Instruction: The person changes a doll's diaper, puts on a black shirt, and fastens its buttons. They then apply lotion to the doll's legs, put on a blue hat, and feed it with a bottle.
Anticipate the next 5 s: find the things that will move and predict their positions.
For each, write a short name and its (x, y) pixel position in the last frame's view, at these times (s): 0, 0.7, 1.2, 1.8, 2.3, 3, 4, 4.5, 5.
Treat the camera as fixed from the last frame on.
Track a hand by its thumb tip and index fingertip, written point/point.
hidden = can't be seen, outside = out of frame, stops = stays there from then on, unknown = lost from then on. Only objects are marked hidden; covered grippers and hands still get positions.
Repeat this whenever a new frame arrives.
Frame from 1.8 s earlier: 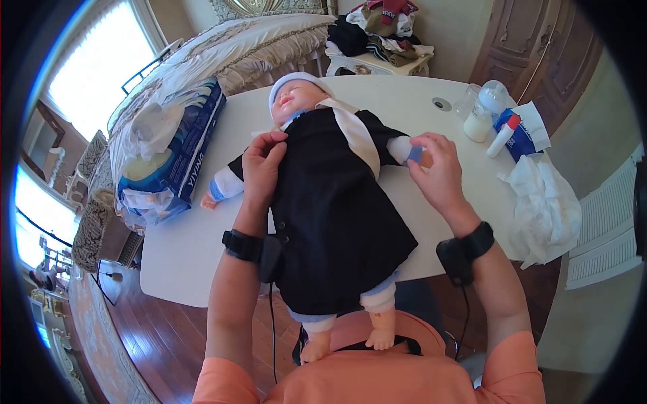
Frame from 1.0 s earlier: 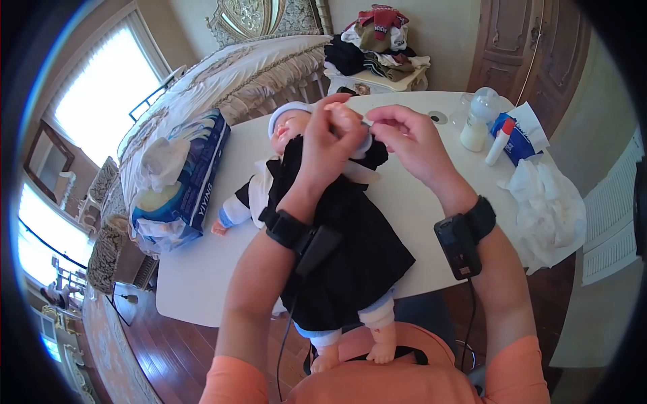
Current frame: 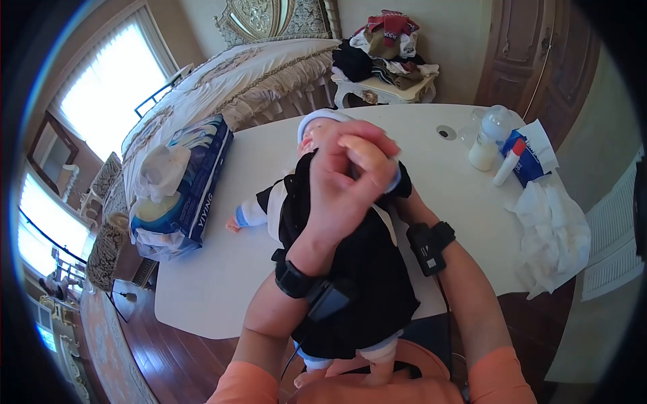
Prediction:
baby doll with white cap: (346, 222) (352, 216) (356, 213) (355, 218) (352, 214) (344, 237) (346, 249) (353, 231) (362, 218)
black button-up shirt with cream collar: (359, 252) (353, 227) (352, 227) (359, 248) (354, 248) (343, 264) (340, 288) (349, 262) (366, 242)
left hand: (391, 169)/(382, 139) (446, 232)/(460, 216) (444, 224)/(455, 205) (317, 170)/(328, 156) (326, 162)/(333, 151) (310, 269)/(302, 239) (335, 358)/(331, 330) (337, 322)/(308, 276) (367, 330)/(362, 282)
right hand: (372, 178)/(371, 173) (397, 158)/(387, 147) (450, 148)/(435, 153) (377, 158)/(368, 139) (344, 151)/(334, 143) (336, 212)/(334, 163) (353, 366)/(353, 359) (368, 224)/(374, 190) (380, 212)/(367, 178)

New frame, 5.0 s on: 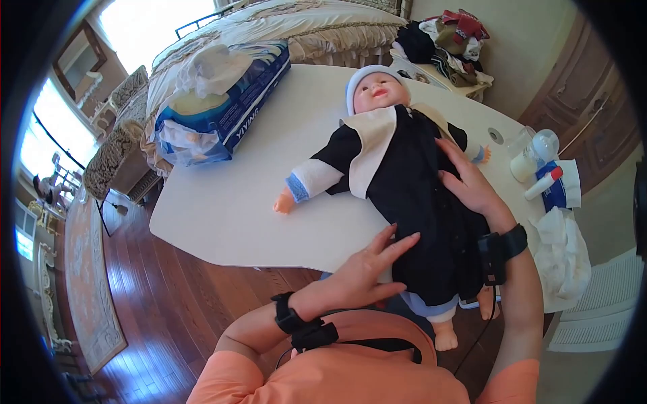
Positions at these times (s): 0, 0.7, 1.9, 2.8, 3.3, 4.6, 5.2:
baby doll with white cap: (417, 177) (393, 182) stops
black button-up shirt with cream collar: (425, 197) (399, 199) (411, 193) (406, 186) (408, 184) (411, 179) (410, 179)
left hand: (400, 287)/(415, 234) (385, 127)/(383, 120) (424, 110)/(415, 112) (408, 112)/(405, 110) (384, 96)/(393, 95) (413, 99)/(417, 107) (413, 108)/(413, 109)
right hand: (441, 175)/(437, 140) (434, 155)/(442, 144) (432, 123)/(431, 119) (418, 119)/(424, 111) (447, 108)/(442, 108) (428, 115)/(428, 114) (427, 113)/(428, 113)

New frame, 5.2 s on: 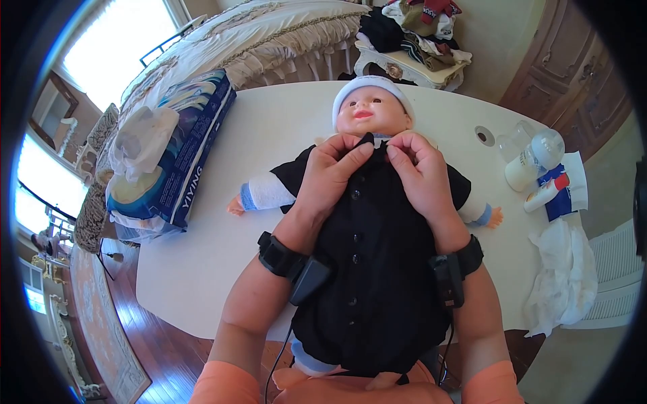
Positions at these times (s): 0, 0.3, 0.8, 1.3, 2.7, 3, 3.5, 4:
left hand: (367, 148)/(369, 146) (353, 138)/(358, 139) (307, 118)/(319, 123) (365, 142)/(366, 143) (365, 157)/(367, 149) (367, 148)/(368, 144) (372, 155)/(367, 148) (367, 153)/(364, 149)
right hand: (388, 149)/(390, 145) (355, 189)/(386, 165) (382, 226)/(390, 218) (388, 199)/(387, 187) (385, 148)/(386, 141) (383, 150)/(384, 143) (383, 146)/(385, 138) (385, 147)/(393, 137)

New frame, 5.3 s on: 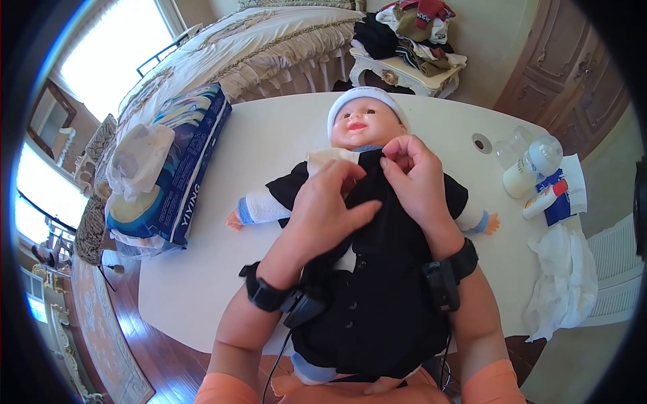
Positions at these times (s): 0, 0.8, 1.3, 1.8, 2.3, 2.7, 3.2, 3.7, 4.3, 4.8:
left hand: (368, 198)/(359, 180) (359, 211)/(357, 195) (369, 192)/(358, 170) (354, 172)/(358, 166) (352, 169)/(355, 164) unknown
right hand: (384, 161)/(389, 153) (384, 203)/(385, 192) (385, 185)/(381, 173) (384, 174)/(383, 172) (369, 182)/(377, 174) (371, 179)/(377, 175) (375, 179)/(382, 177) (375, 176)/(381, 178) stops

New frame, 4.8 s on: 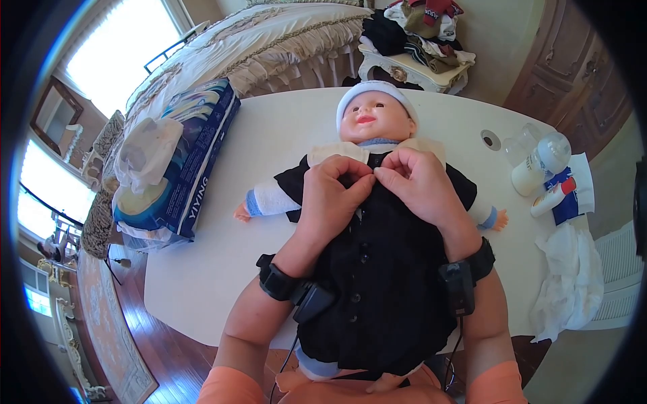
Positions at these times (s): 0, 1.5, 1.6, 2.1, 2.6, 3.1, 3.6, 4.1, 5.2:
black button-up shirt with cream collar: (379, 249) (380, 248) (380, 248) (379, 248) (380, 249) (380, 248) (381, 251) (366, 279) (376, 269)
left hand: (371, 179)/(364, 176) (373, 178)/(366, 173) (372, 179)/(366, 173) (369, 173)/(366, 165) (372, 177)/(366, 170) (373, 177)/(367, 170) (369, 219)/(367, 200) (330, 221)/(342, 216) (373, 218)/(377, 211)
right hand: (381, 171)/(385, 173) (386, 167)/(385, 168) (385, 167)/(384, 167) (386, 164)/(386, 167) (386, 163)/(384, 167) (382, 165)/(384, 165) (394, 183)/(397, 187) (372, 309)/(372, 286) (405, 219)/(402, 210)

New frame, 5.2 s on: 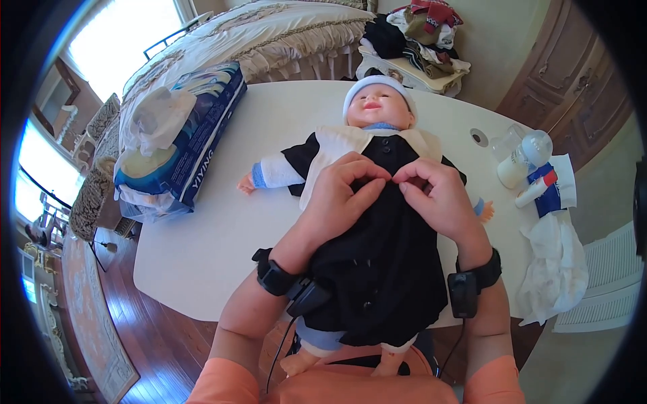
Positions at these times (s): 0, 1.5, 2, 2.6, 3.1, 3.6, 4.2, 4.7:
left hand: (379, 181)/(382, 177) (352, 185)/(357, 180) (354, 183)/(359, 177) (360, 190)/(364, 174) (369, 187)/(366, 174) (371, 189)/(368, 183) (374, 193)/(370, 180) (371, 189)/(366, 181)
right hand: (406, 185)/(403, 178) (391, 192)/(390, 171) (385, 186)/(385, 178) (385, 184)/(386, 176) (386, 182)/(388, 173) (385, 184)/(390, 171) (383, 181)/(392, 173) (387, 181)/(395, 175)

